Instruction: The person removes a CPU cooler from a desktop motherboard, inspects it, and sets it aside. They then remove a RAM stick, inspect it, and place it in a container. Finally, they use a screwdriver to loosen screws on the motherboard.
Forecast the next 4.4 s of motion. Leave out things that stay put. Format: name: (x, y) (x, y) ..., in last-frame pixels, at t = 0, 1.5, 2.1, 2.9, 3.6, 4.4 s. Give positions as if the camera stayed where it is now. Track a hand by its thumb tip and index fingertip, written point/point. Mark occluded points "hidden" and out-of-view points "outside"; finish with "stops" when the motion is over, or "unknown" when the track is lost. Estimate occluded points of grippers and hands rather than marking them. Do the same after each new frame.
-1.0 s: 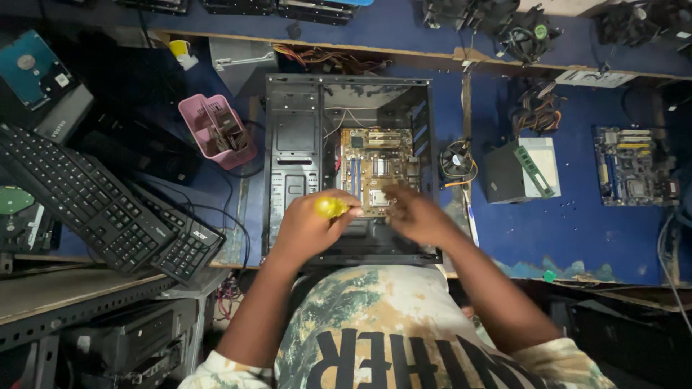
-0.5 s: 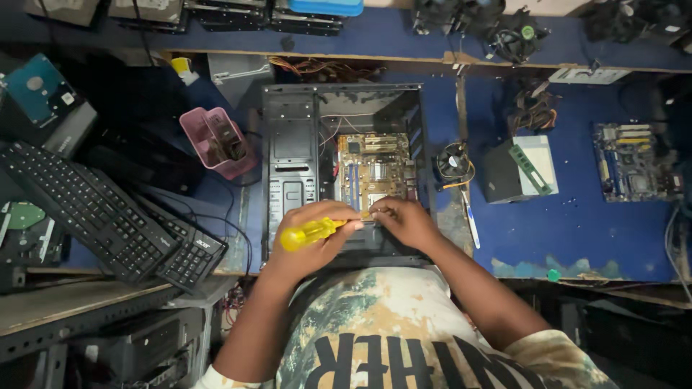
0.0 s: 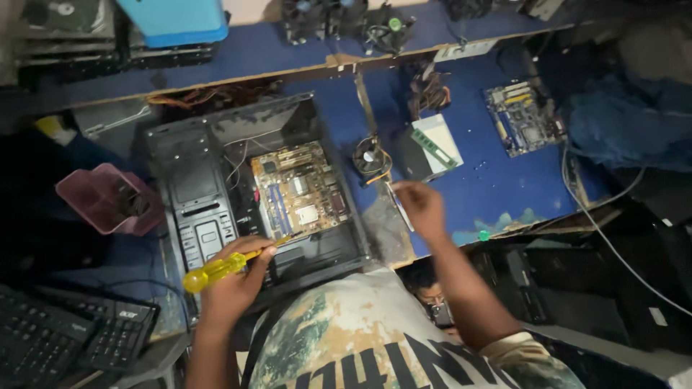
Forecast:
yellow-handled screwdriver: (236, 263) (255, 268) (223, 215) (232, 155) (180, 230) (202, 187)
left hand: (272, 249)/(268, 243) (270, 245)/(269, 234) (245, 210)/(240, 205) (245, 173)/(237, 163) (197, 210)/(193, 206) (222, 182)/(221, 179)
right hand: (398, 193)/(395, 190) (427, 198)/(433, 193) (324, 192)/(319, 180) (225, 163)/(218, 140) (269, 209)/(255, 184) (300, 205)/(292, 195)

